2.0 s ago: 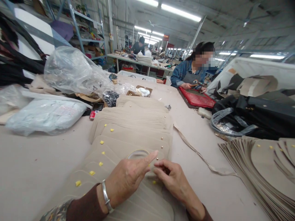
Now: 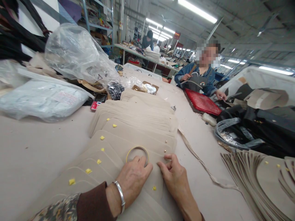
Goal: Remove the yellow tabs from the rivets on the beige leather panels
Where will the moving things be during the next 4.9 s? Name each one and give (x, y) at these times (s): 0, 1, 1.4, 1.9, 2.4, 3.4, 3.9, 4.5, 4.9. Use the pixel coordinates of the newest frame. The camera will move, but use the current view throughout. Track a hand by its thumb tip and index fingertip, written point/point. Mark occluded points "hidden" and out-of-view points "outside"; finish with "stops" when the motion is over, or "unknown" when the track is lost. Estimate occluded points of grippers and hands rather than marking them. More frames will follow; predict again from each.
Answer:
yellow tape roll: (137, 157) (143, 159) (145, 160) (140, 155) (139, 158) (142, 158) (148, 159) (149, 157) (154, 155)
left hand: (141, 170)/(146, 172) (153, 171)/(161, 157) (152, 171)/(154, 173) (150, 167)/(150, 173) (147, 170)/(148, 174) (151, 170)/(151, 176) (156, 172)/(161, 158) (155, 166)/(157, 171) (160, 168)/(161, 174)
right hand: (161, 163)/(162, 161) (161, 170)/(158, 167) (162, 173)/(157, 176) (164, 165)/(163, 168) (161, 174)/(161, 180) (161, 173)/(159, 180) (164, 171)/(159, 167) (166, 168)/(162, 172) (168, 157)/(167, 162)

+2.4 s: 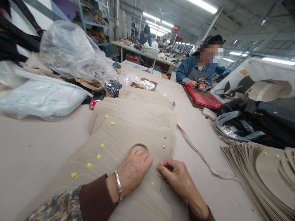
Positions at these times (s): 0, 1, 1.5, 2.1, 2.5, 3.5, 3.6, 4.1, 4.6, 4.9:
yellow tape roll: (139, 152) (141, 152) (146, 153) (148, 151) (153, 149) (144, 148) (143, 149) (147, 145) (149, 148) (146, 147)
left hand: (147, 164)/(148, 168) (149, 163)/(150, 169) (154, 164)/(159, 152) (154, 159)/(156, 164) (158, 161)/(159, 167) (146, 160)/(152, 163) (145, 161)/(152, 164) (154, 154)/(159, 153) (158, 161)/(163, 154) (155, 157)/(154, 164)
right hand: (160, 167)/(160, 172) (160, 166)/(159, 172) (162, 164)/(158, 160) (164, 161)/(160, 165) (166, 151)/(166, 156) (165, 155)/(163, 158) (164, 153)/(162, 156) (160, 161)/(156, 164) (164, 160)/(158, 162) (162, 160)/(159, 163)

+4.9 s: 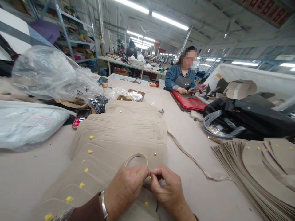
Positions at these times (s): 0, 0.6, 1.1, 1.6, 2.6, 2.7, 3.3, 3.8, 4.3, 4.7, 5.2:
yellow tape tab: hidden (158, 165) (156, 171) (155, 176) hidden hidden hidden hidden hidden hidden hidden
left hand: (146, 173)/(146, 182) (140, 171)/(143, 177) (139, 174)/(142, 179) (140, 174)/(142, 178) (147, 173)/(153, 161) (148, 174)/(153, 163) (149, 176)/(148, 185) (143, 175)/(146, 179) (141, 175)/(146, 179) (139, 174)/(145, 177) (144, 171)/(148, 173)
right hand: (154, 174)/(151, 179) (159, 164)/(159, 168) (156, 178)/(155, 184) (159, 179)/(158, 185) (156, 174)/(152, 170) (155, 175)/(150, 174) (156, 173)/(155, 177) (159, 163)/(159, 167) (157, 163)/(157, 165) (159, 167)/(158, 170) (155, 178)/(153, 184)

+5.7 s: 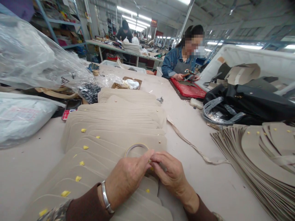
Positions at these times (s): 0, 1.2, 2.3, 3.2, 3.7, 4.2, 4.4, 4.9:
yellow tape roll: (137, 154) (136, 150) (137, 152) (140, 154) (141, 153) (144, 152) (137, 146) (138, 149)
left hand: (150, 165)/(154, 152) (145, 163)/(147, 166) (146, 164)/(146, 169) (151, 164)/(156, 149) (152, 166)/(153, 165) (153, 166)/(153, 171) (147, 161)/(148, 162) (146, 161)/(147, 164)
right hand: (155, 163)/(150, 162) (161, 160)/(161, 162) (162, 164)/(160, 169) (160, 162)/(156, 158) (159, 165)/(156, 169) (162, 153)/(162, 158) (162, 152)/(162, 157) (161, 151)/(159, 155)

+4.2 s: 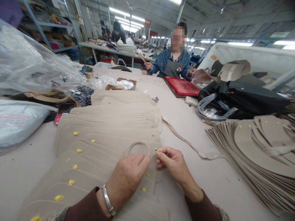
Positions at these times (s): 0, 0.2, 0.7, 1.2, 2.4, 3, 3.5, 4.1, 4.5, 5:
yellow tape roll: (138, 152) (132, 147) (133, 149) (131, 150) (134, 154) (137, 152) (128, 149) (128, 149) (127, 150) (131, 147)
yellow tape tab: hidden hidden hidden hidden hidden (154, 163) (154, 153) (152, 158) (151, 161) hidden
left hand: (147, 165)/(147, 170) (142, 161)/(143, 162) (141, 161)/(143, 164) (139, 160)/(141, 164) (145, 165)/(149, 151) (146, 162)/(147, 166) (135, 159)/(138, 164) (135, 160)/(138, 164) (135, 160)/(138, 164) (139, 157)/(145, 151)
right hand: (156, 152)/(157, 157) (157, 151)/(157, 156) (156, 150)/(155, 154) (157, 152)/(156, 154) (151, 161)/(146, 163) (155, 150)/(155, 154) (155, 154)/(155, 156) (153, 162)/(151, 161) (154, 162)/(152, 166) (151, 162)/(155, 173)

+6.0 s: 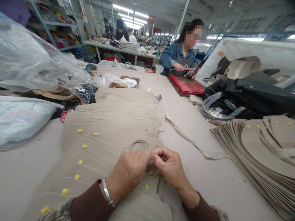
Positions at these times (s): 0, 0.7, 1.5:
yellow tape roll: (139, 149) (133, 145) (131, 145)
left hand: (148, 160)/(148, 168) (139, 155)/(143, 158) (139, 155)/(142, 158)
right hand: (154, 154)/(154, 158) (155, 145)/(155, 149) (156, 146)/(156, 150)

